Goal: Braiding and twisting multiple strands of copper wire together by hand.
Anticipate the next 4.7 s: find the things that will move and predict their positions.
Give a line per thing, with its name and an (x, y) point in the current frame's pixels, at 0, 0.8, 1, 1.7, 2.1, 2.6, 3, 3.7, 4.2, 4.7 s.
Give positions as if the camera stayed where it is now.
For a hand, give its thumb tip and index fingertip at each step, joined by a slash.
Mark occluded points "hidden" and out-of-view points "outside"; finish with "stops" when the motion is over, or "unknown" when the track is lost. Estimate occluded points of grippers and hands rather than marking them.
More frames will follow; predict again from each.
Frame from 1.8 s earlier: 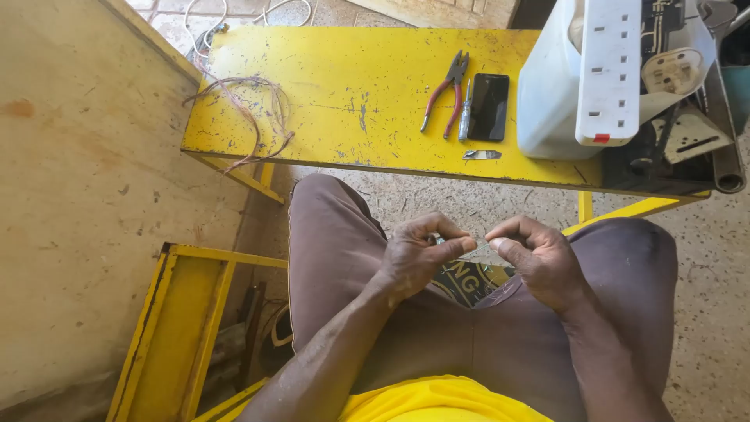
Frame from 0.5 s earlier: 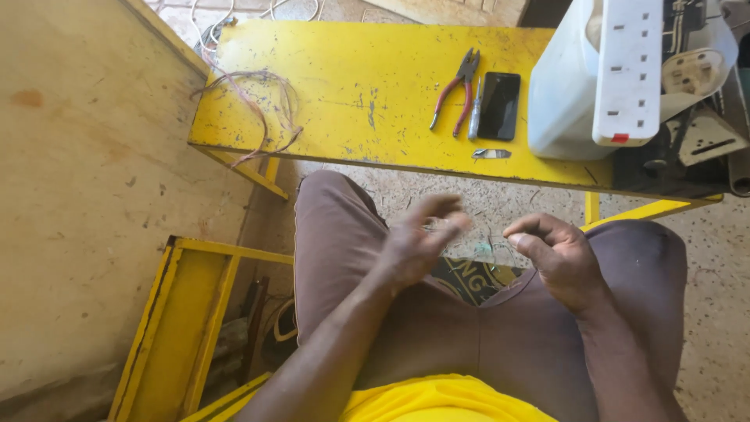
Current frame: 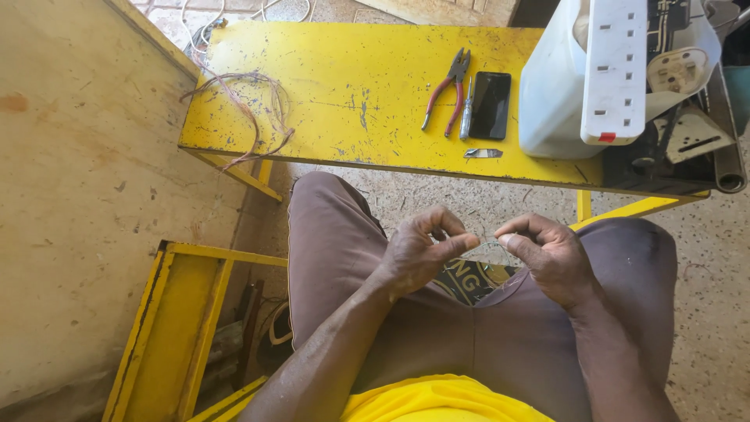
thin green-insulated copper wire: (489, 240) (498, 237) (498, 235) (505, 237) (495, 236) (494, 235) (486, 240) (457, 235) stops
left hand: (477, 239)/(465, 240) (478, 243)/(472, 245) (469, 231)/(462, 239) (485, 250)/(489, 247) (468, 229)/(467, 235) (453, 219)/(463, 229) (455, 240)/(460, 230) (458, 241)/(460, 234) (450, 232)/(451, 226) (453, 240)/(451, 231)
right hand: (504, 237)/(494, 229) (519, 234)/(511, 234) (519, 235)/(511, 235) (525, 233)/(516, 232) (518, 235)/(511, 234) (516, 235)/(505, 225) (517, 238)/(504, 228) (496, 222)/(468, 210) (464, 231)/(452, 235) (463, 236)/(452, 237)

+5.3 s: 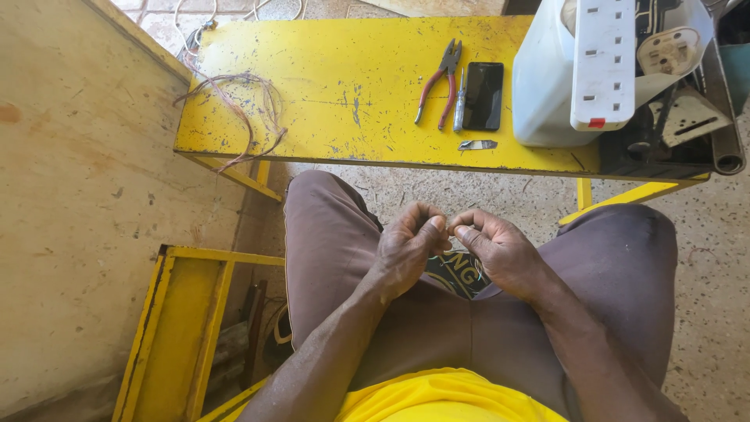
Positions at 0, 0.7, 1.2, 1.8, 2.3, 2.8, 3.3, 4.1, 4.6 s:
thin green-insulated copper wire: (449, 234) (440, 234) (447, 230) (440, 237) (435, 235) (400, 216) (487, 226) (460, 212) (439, 223)
left hand: (441, 219)/(446, 224) (427, 212)/(431, 213) (449, 231)/(456, 223) (428, 214)/(436, 216) (414, 205)/(422, 208) (359, 179)/(379, 187) (416, 215)/(405, 173) (444, 220)/(453, 208) (438, 224)/(446, 215)
right hand: (462, 228)/(447, 229) (463, 231)/(449, 232) (465, 227)/(452, 229) (469, 230)/(454, 232) (474, 230)/(458, 231) (525, 218)/(514, 219) (497, 221)/(482, 218) (499, 219)/(489, 218) (514, 198)/(486, 206)

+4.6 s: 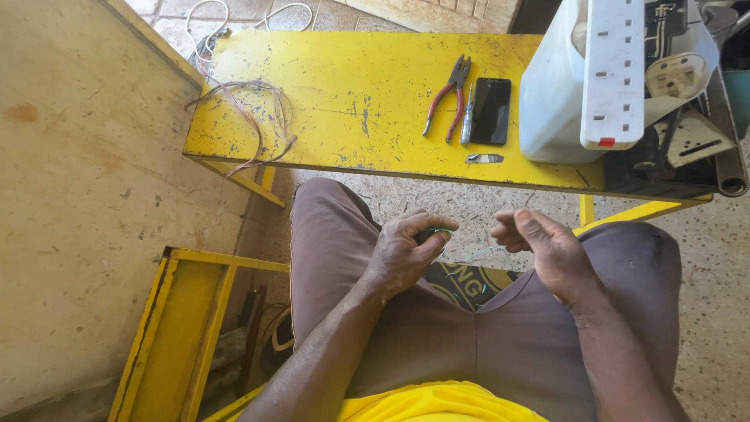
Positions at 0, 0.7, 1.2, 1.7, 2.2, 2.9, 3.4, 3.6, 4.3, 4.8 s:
thin green-insulated copper wire: (446, 234) (447, 236) (455, 239) (453, 230) (443, 240) (449, 231) (436, 235) (430, 230) (451, 237) (454, 241)
left hand: (446, 236)/(454, 227) (446, 237)/(451, 229) (449, 240)/(451, 231) (446, 237)/(450, 232) (450, 239)/(455, 228) (450, 228)/(454, 220) (413, 213)/(415, 205) (406, 208)/(411, 202) (442, 232)/(448, 230) (455, 243)/(453, 236)
right hand: (521, 212)/(492, 219) (460, 242)/(445, 223) (475, 243)/(457, 249) (505, 237)/(486, 219) (447, 235)/(432, 233) (459, 223)/(448, 226) (447, 240)/(433, 245) (460, 240)/(444, 245) (471, 237)/(452, 238) (474, 223)/(444, 260)

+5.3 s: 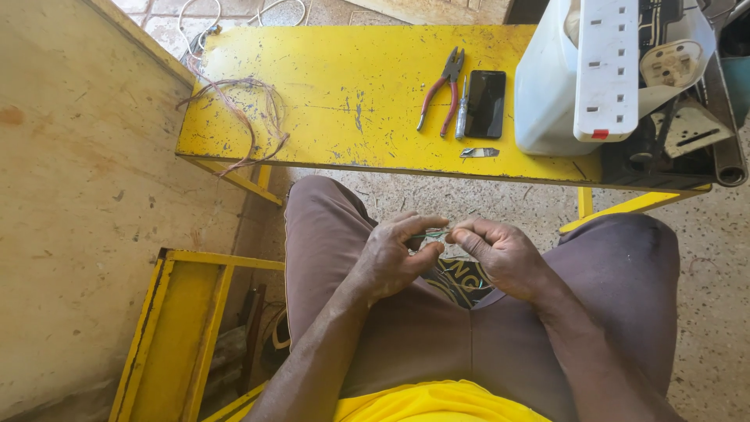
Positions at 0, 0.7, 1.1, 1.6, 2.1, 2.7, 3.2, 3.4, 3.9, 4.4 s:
thin green-insulated copper wire: (441, 234) (447, 242) (444, 239) (441, 244) (438, 245) (463, 234) (443, 242) (445, 236) (451, 245) (446, 244)
left hand: (443, 245)/(448, 219) (442, 235)/(445, 231) (438, 233)/(442, 224) (433, 228)/(436, 224) (394, 205)/(398, 205) (455, 245)/(462, 237) (439, 235)/(440, 226) (436, 232)/(439, 224) (439, 228)/(437, 226) (432, 228)/(433, 227)
right hand: (457, 230)/(441, 236) (454, 237)/(444, 245) (450, 233)/(442, 246) (453, 243)/(445, 257) (459, 244)/(456, 260) (480, 234)/(464, 243) (451, 253)/(442, 243) (467, 231)/(455, 246) (484, 210)/(466, 235) (473, 221)/(474, 246)

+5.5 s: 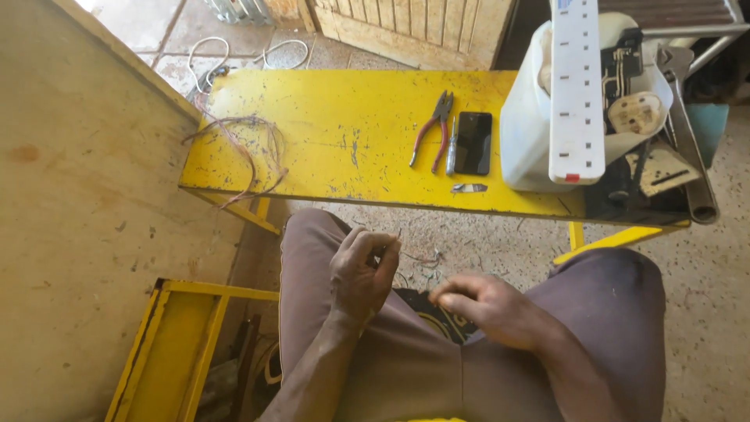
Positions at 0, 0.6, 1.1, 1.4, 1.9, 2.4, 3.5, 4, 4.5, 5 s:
thin green-insulated copper wire: (412, 275) (394, 274) (378, 271) (345, 263) (347, 266) (417, 307) (421, 290) (416, 291) (416, 290) (409, 293)
left hand: (397, 242)/(393, 247) (379, 238)/(379, 240) (354, 242)/(353, 242) (302, 232)/(297, 230) (305, 239)/(304, 240) (399, 288)/(401, 286) (416, 292)/(420, 286) (411, 288)/(411, 285) (410, 289)/(414, 288) (398, 285)/(402, 299)
right hand: (442, 297)/(429, 302) (612, 333)/(586, 342) (632, 329)/(606, 322) (645, 325)/(620, 317) (650, 322)/(630, 312) (422, 304)/(417, 243) (431, 296)/(424, 309) (423, 300)/(411, 300) (419, 307)/(411, 298) (416, 315)/(408, 303)

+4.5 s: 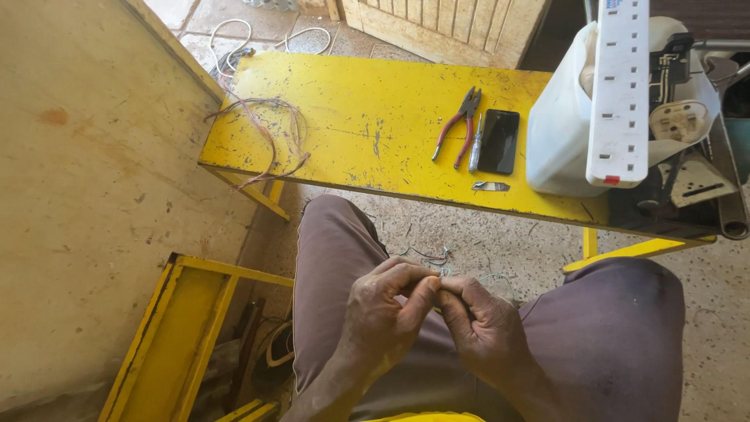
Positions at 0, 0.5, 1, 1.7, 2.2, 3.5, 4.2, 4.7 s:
thin green-insulated copper wire: (439, 281) (431, 284) (430, 288) (444, 295) (442, 298) (449, 291) (445, 294) (481, 281)
left hand: (435, 279)/(438, 279) (421, 274)/(424, 289) (409, 268)/(415, 284) (433, 296)/(436, 298) (442, 299)/(436, 292) (445, 294)/(450, 284) (432, 292)/(434, 286) (431, 281)/(437, 260)
right hand: (440, 299)/(431, 289) (437, 306)/(429, 294) (450, 305)/(439, 294) (458, 299)/(449, 288) (453, 298)/(446, 298) (467, 292)/(455, 290) (462, 294)/(451, 293) (497, 282)/(484, 283)

